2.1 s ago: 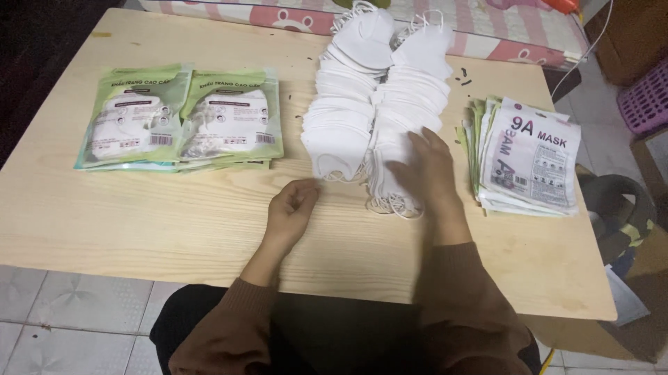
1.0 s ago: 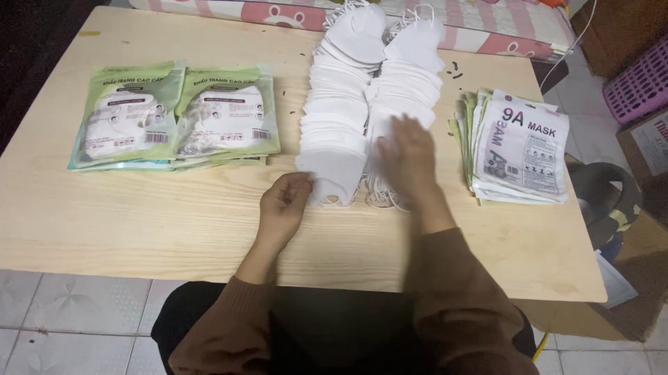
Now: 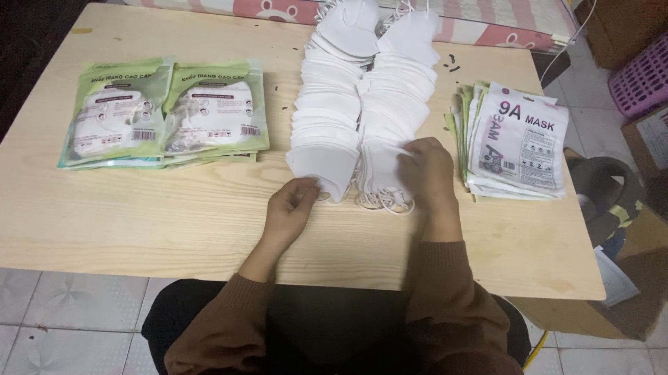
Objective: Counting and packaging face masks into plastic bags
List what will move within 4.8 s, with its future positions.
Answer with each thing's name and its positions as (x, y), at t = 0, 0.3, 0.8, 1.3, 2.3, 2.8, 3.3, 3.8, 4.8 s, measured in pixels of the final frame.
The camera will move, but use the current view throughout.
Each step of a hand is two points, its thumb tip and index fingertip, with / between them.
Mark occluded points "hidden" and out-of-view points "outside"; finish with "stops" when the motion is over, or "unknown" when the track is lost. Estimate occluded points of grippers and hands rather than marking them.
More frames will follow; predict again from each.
stack of white face masks: (388, 167) (384, 180) (343, 211) (342, 210) (325, 206) (329, 209) (325, 209) (333, 208) (337, 211)
white face mask: hidden hidden hidden (382, 167) (360, 202) (382, 222) (405, 235) (344, 207) (342, 211)
left hand: (312, 190)/(315, 182) (306, 183)/(312, 173) (320, 193)/(332, 187) (321, 193)/(328, 185) (306, 187)/(319, 185) (299, 188)/(311, 183) (300, 188)/(311, 184) (306, 181)/(323, 180) (310, 188)/(324, 186)
right hand: (403, 156)/(404, 148) (395, 161)/(397, 150) (389, 154)/(386, 148) (390, 169)/(400, 149) (361, 185)/(359, 171) (378, 193)/(377, 187) (390, 196)/(388, 173) (347, 189)/(347, 177) (344, 192)/(342, 185)

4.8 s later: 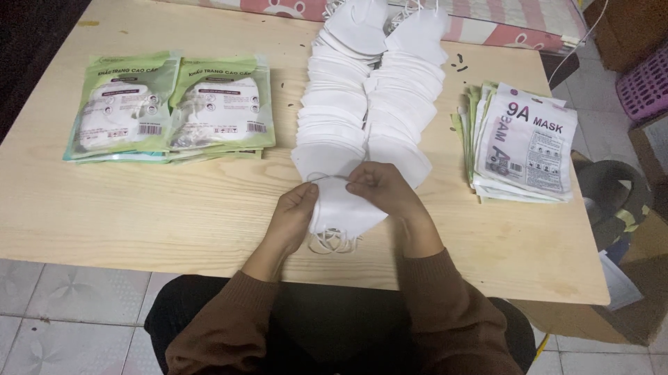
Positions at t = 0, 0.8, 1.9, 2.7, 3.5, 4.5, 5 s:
white face mask: hidden (386, 163) (343, 204) hidden hidden hidden hidden
white face mask: hidden hidden hidden (401, 162) (391, 163) (343, 199) (342, 202)
right hand: (350, 189)/(347, 183) (396, 168)/(406, 151) (340, 193)/(340, 186) (342, 193)/(343, 186) (402, 154)/(408, 149) (385, 154)/(385, 150) (410, 154)/(418, 150)

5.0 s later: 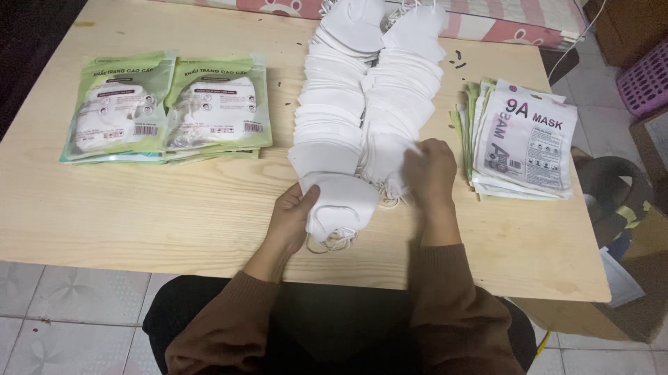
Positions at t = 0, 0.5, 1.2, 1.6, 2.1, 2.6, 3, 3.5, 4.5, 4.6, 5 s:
white face mask: (389, 158) (352, 195) (345, 203) (346, 206) (341, 204) hidden hidden hidden hidden hidden hidden
white face mask: hidden hidden hidden (388, 161) (389, 170) (343, 199) (344, 202) (344, 204) hidden hidden hidden
white face mask: hidden hidden hidden hidden hidden hidden hidden (385, 163) (349, 209) stops
right hand: (409, 154)/(417, 149) (363, 181)/(366, 168) (382, 156)/(384, 153) (400, 166)/(413, 149) (400, 155)/(410, 145) (349, 188)/(352, 179) (392, 158)/(400, 147) (395, 167)/(413, 152) (347, 193)/(349, 184) (353, 187)/(353, 177) (401, 165)/(419, 149)

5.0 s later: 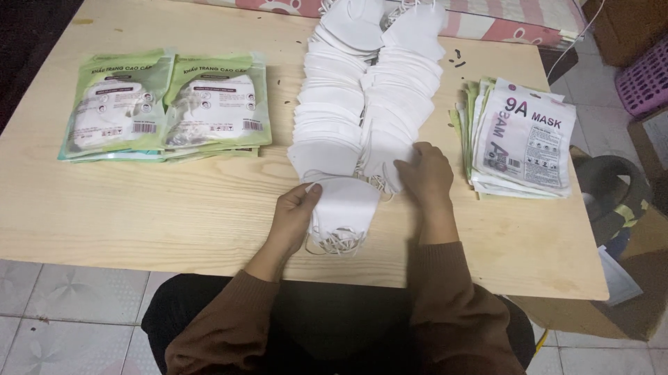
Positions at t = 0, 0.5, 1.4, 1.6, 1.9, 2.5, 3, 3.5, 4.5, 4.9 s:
white face mask: (386, 156) (384, 158) (356, 183) (343, 192) (340, 195) (345, 208) (342, 205) hidden hidden hidden
white face mask: hidden hidden hidden hidden hidden (384, 157) (397, 152) (341, 197) (344, 203) hidden
white face mask: hidden hidden hidden hidden hidden hidden hidden (391, 150) (385, 152) (366, 175)
left hand: (318, 185)/(326, 183) (319, 186)/(327, 182) (310, 183)/(322, 184) (302, 179)/(317, 181) (309, 183)/(320, 183) (320, 190)/(327, 189) (316, 186)/(324, 187) (309, 180)/(322, 184) (317, 186)/(325, 184) (311, 184)/(320, 185)
right hand: (400, 163)/(417, 147) (399, 165)/(410, 158) (371, 176)/(381, 161) (355, 185)/(361, 174) (351, 185)/(356, 175) (392, 167)/(409, 149) (415, 139)/(421, 139) (343, 189)/(346, 179) (410, 148)/(410, 147) (387, 160)/(390, 154)

